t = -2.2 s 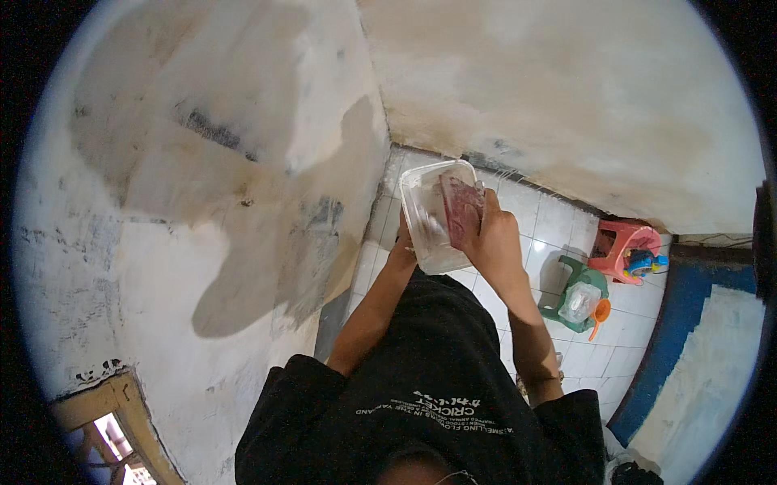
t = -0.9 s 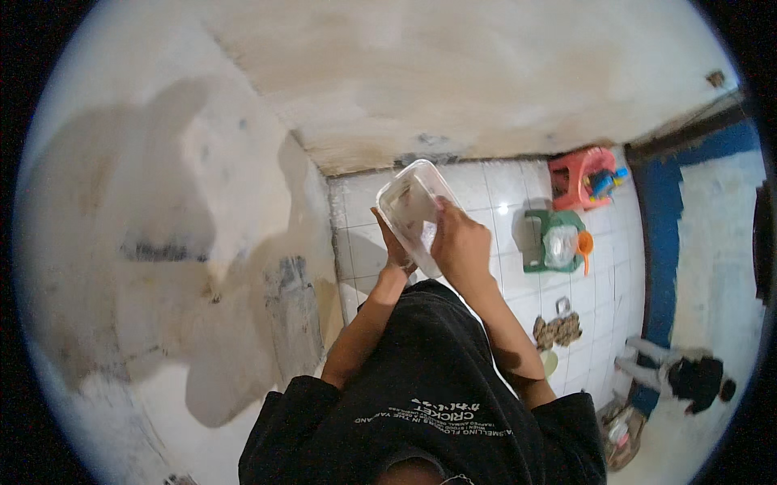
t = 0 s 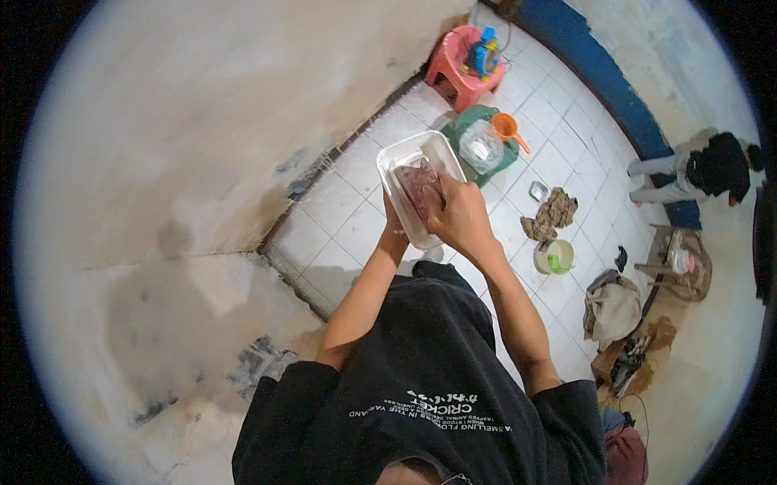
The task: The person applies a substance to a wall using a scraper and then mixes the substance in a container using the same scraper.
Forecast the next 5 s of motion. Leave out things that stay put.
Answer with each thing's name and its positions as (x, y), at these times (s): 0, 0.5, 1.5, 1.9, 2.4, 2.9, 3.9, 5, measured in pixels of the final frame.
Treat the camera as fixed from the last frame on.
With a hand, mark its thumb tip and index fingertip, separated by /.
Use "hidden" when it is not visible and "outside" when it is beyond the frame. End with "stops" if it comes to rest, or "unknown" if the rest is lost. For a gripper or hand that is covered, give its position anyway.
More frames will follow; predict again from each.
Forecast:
clear rectangular plastic container: (420, 184) (521, 185) (535, 112) (523, 93) (530, 83) (533, 93) (522, 102) (493, 163)
red plastic scraper: (420, 190) (560, 182) (550, 87) (535, 77) (549, 64) (566, 50) (542, 89) (492, 159)
left hand: (387, 172)/(423, 157) (530, 174)/(541, 171) (517, 93)/(532, 91) (504, 76)/(521, 71) (507, 76)/(517, 67) (507, 98)/(516, 80) (505, 118)/(509, 97) (473, 166)/(476, 166)
right hand: (435, 191)/(442, 186) (565, 181)/(567, 179) (554, 85)/(554, 82) (541, 70)/(540, 71) (550, 58)/(550, 58) (571, 46)/(567, 44) (548, 93)/(541, 90) (531, 135)/(533, 141)

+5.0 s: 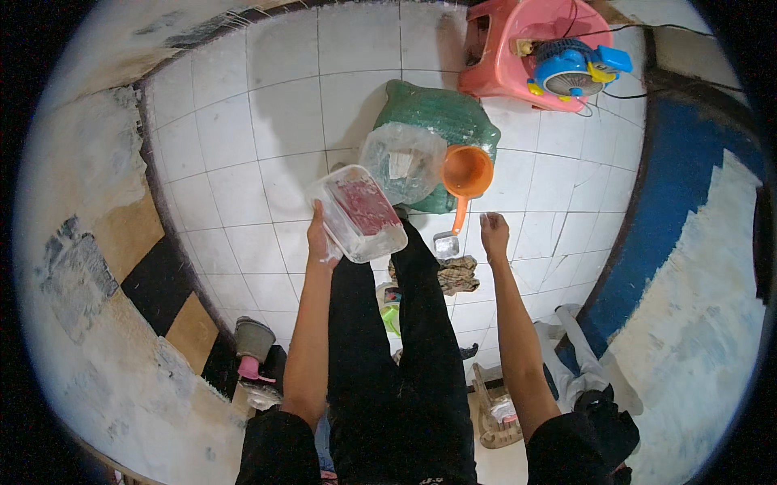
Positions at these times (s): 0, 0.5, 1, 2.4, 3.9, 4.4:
clear rectangular plastic container: (359, 215) (384, 174) (414, 171) (426, 178) (405, 174) (384, 191)
red plastic scraper: (365, 206) (393, 167) (424, 164) (433, 171) (415, 169) (397, 185)
orange water dipper: (466, 172) (465, 168) (505, 201) (493, 185) (498, 185) (467, 164)
left hand: (314, 199)/(339, 190) (347, 153)/(370, 151) (368, 148)/(391, 143) (386, 149)/(409, 154) (356, 155)/(382, 148) (332, 172)/(361, 162)
right hand: (486, 212)/(483, 217) (462, 187)/(457, 204) (490, 233)/(482, 253) (481, 219)/(477, 235) (500, 222)/(484, 238) (470, 184)/(461, 203)

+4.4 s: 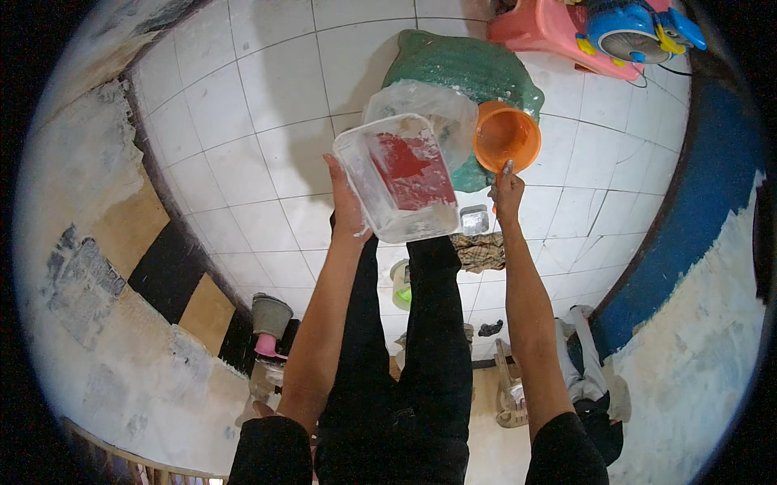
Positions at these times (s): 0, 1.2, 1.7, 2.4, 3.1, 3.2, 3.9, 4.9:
clear rectangular plastic container: (396, 178) (450, 162) (436, 169) (433, 163) (422, 142) (422, 141) (425, 136) (459, 140)
red plastic scraper: (414, 170) (426, 200) (494, 204) (418, 202) (390, 208) (398, 197) (409, 167) (479, 189)
orange water dipper: (506, 139) (524, 146) stops
left hand: (322, 156)/(365, 137) (347, 160)/(411, 128) (338, 167)/(388, 135) (327, 168)/(385, 128) (308, 170)/(377, 115) (306, 171)/(375, 115) (310, 176)/(362, 123) (321, 150)/(398, 90)
right hand: (508, 163)/(496, 185) (455, 255)/(447, 221) (508, 251)/(515, 219) (442, 260)/(435, 216) (434, 271)/(409, 209) (442, 269)/(417, 203) (447, 245)/(420, 168) (512, 253)/(504, 199)

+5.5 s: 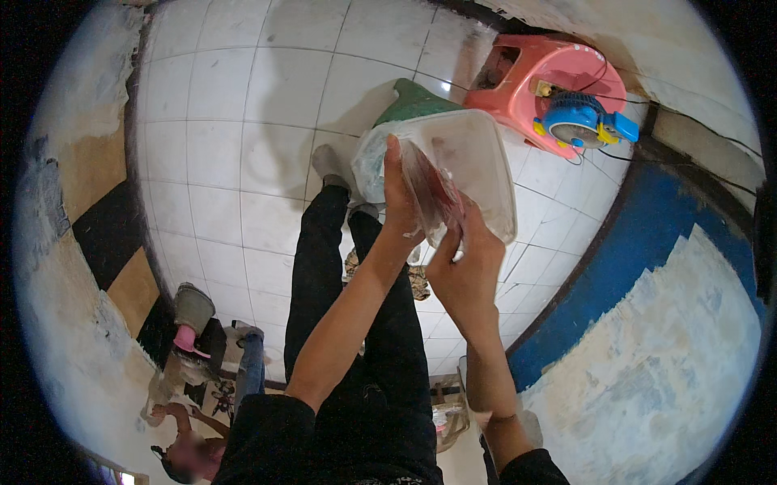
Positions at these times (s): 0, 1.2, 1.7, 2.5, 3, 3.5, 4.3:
clear rectangular plastic container: (455, 178) (430, 196) hidden hidden hidden hidden hidden
red plastic scraper: (433, 189) (435, 205) (423, 200) (446, 192) (457, 197) (442, 204) (427, 230)
left hand: (383, 135)/(445, 138) (359, 163)/(414, 151) unknown
right hand: (463, 223)/(462, 190) (442, 223)/(446, 206) (431, 239)/(435, 204) (439, 223)/(443, 190) (455, 217)/(463, 199) (441, 225)/(450, 202) (430, 260)/(432, 245)

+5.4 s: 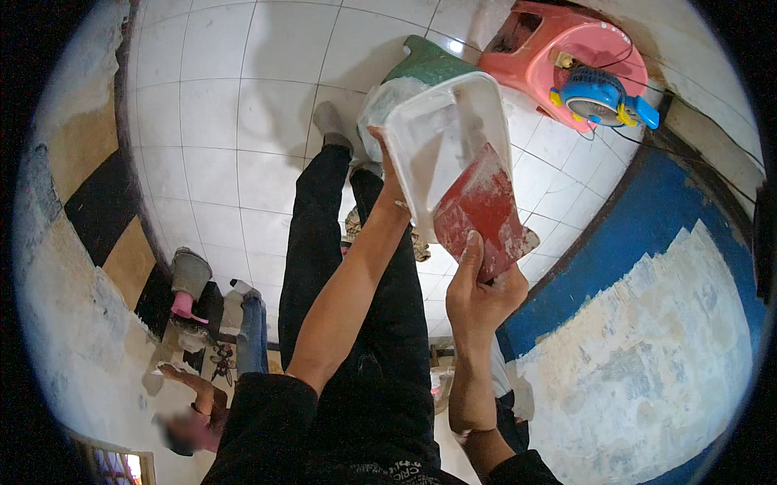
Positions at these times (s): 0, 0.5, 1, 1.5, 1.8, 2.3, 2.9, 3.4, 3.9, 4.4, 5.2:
clear rectangular plastic container: hidden hidden hidden hidden hidden hidden (413, 171) (340, 167) (344, 133) (363, 129) (347, 121)
red plastic scraper: (483, 215) (490, 220) (442, 192) (447, 199) (453, 192) (473, 208) (445, 182) (431, 182) (410, 130) (411, 129) (400, 132)
right hand: (476, 235)/(476, 226) (478, 237)/(476, 234) (452, 223)/(469, 195) (453, 225)/(464, 204) (448, 223)/(458, 201) (474, 229)/(487, 213) (453, 203)/(464, 184) (439, 193)/(435, 189) (409, 134)/(411, 138) (412, 133)/(416, 132) (409, 139)/(411, 133)

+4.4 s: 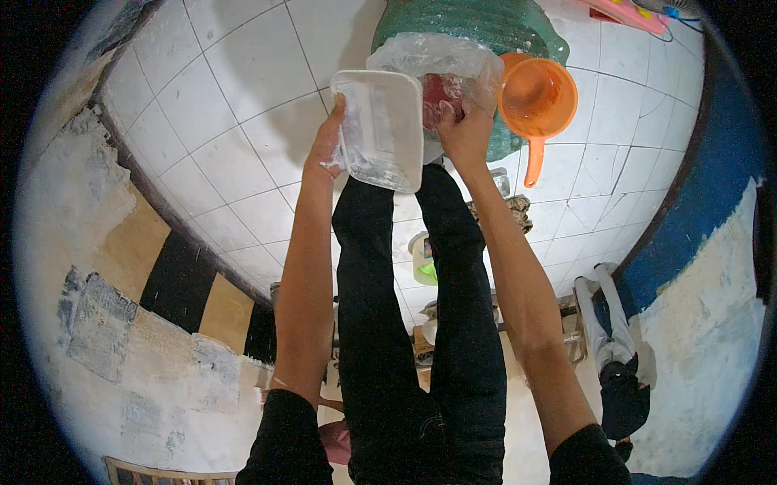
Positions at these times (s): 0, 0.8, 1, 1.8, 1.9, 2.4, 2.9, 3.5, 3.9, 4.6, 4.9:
clear rectangular plastic container: (379, 129) (349, 131) (338, 134) (315, 155) (311, 163) (411, 110) (463, 119) (458, 116) (453, 117) (324, 146) (357, 134)
red plastic scraper: (443, 101) (435, 107) (439, 110) (468, 117) (477, 120) (510, 162) (457, 141) (445, 138) (450, 144) (458, 117) (428, 100)
left hand: (340, 92)/(364, 98) (301, 98)/(333, 90) (280, 109)/(317, 95) (251, 158)/(292, 123) (247, 167)/(289, 131) (302, 100)/(370, 73) (343, 95)/(415, 77) (346, 100)/(403, 79) (344, 103)/(409, 86) (266, 123)/(307, 104) (303, 103)/(345, 93)
right hand: (447, 105)/(451, 101) (449, 111)/(450, 102) (453, 115)/(452, 107) (484, 126)/(482, 115) (495, 130)/(493, 117) (536, 194)/(536, 172) (476, 187)/(483, 155) (457, 181)/(458, 139) (476, 189)/(476, 155) (471, 127)/(474, 126) (431, 103)/(437, 104)

